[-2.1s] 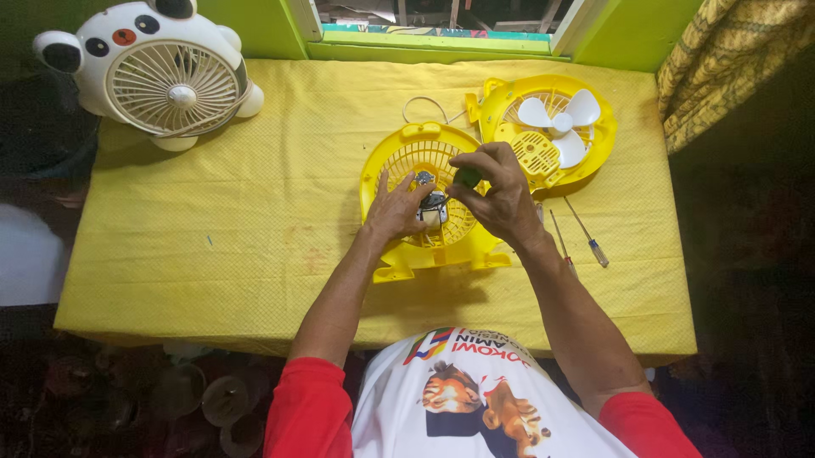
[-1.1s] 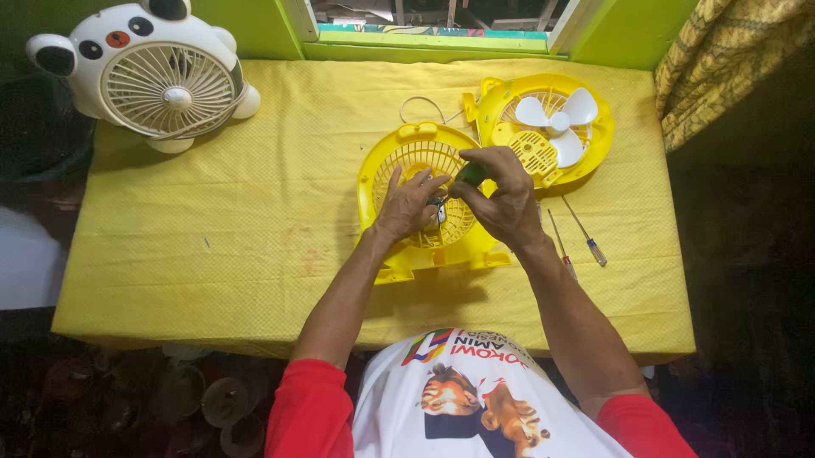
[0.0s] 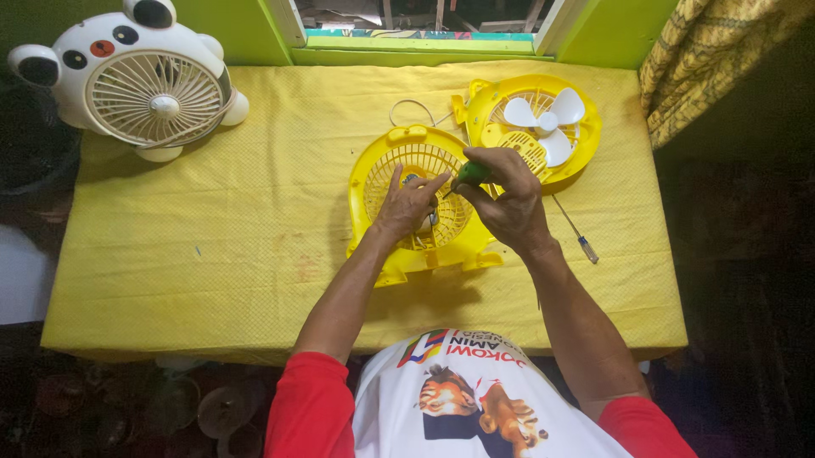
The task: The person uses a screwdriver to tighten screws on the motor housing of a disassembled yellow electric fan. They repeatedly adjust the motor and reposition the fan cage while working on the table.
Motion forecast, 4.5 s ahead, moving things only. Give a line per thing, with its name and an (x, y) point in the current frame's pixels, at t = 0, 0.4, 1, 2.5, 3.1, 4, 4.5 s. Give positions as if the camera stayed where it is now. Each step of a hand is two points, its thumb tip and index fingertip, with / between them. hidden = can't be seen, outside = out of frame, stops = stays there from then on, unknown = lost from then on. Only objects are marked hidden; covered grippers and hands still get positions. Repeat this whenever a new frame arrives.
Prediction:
green-handled screwdriver: (466, 178) (475, 182) (480, 183) (516, 177) (611, 223) (563, 244) (558, 239)
left hand: (432, 204)/(448, 171) (432, 203)/(453, 174) (434, 204)/(450, 178) (450, 194)/(442, 157) (554, 248)/(564, 219) (535, 259)/(537, 240) (562, 266)/(563, 254)
right hand: (461, 186)/(468, 151) (469, 192)/(478, 158) (475, 193)/(486, 159) (521, 180)/(544, 139) (632, 202)/(656, 178) (568, 216)/(583, 198) (559, 212)/(575, 200)

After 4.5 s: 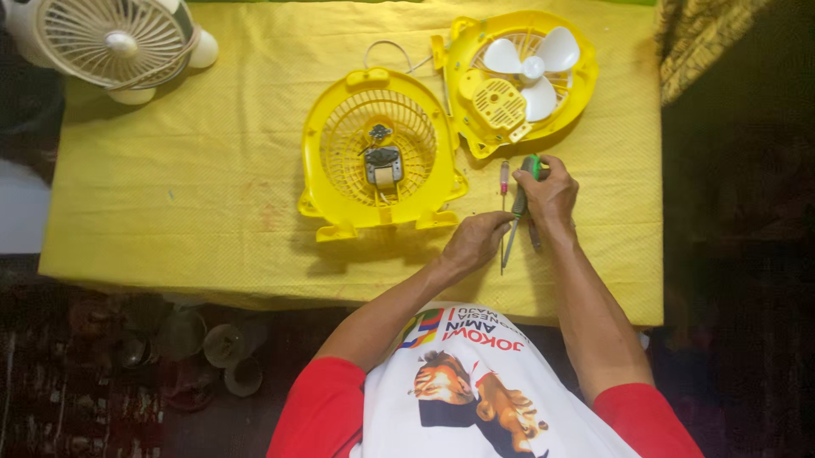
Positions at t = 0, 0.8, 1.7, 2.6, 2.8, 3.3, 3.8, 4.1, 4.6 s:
left hand: (509, 228)/(513, 216) (312, 138)/(325, 141) (323, 129)/(345, 130) (422, 150)/(443, 141) (479, 187)/(489, 177) (483, 195)/(484, 200) (488, 171)/(490, 187) (460, 104)/(468, 118) (459, 93)/(476, 108)
right hand: (518, 171)/(540, 159) (377, 147)/(374, 145) (353, 143)/(349, 154) (504, 156)/(483, 155) (528, 185)/(509, 188) (519, 195)/(502, 205) (533, 173)/(520, 176) (546, 111)/(531, 116) (530, 75)/(528, 77)

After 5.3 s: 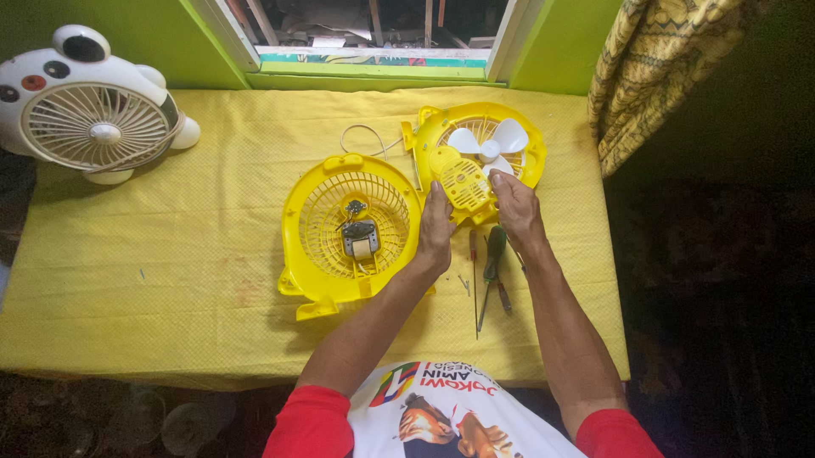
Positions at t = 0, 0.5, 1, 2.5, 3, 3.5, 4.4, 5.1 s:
yellow vented motor cover: (462, 182) (410, 207) (344, 228) (350, 230) (355, 226) (358, 228) stops
left hand: (430, 188)/(444, 181) (364, 234)/(370, 212) (280, 237)/(298, 222) (298, 208)/(325, 205) (311, 204)/(327, 209) (311, 205)/(322, 208) (330, 208)/(322, 207) (341, 205)/(336, 209)
right hand: (498, 178)/(489, 175) (432, 225)/(431, 210) (357, 244)/(359, 230) (346, 235)/(359, 217) (350, 237)/(356, 208) (354, 232)/(360, 206) (353, 261)/(356, 207) (349, 267)/(350, 206)

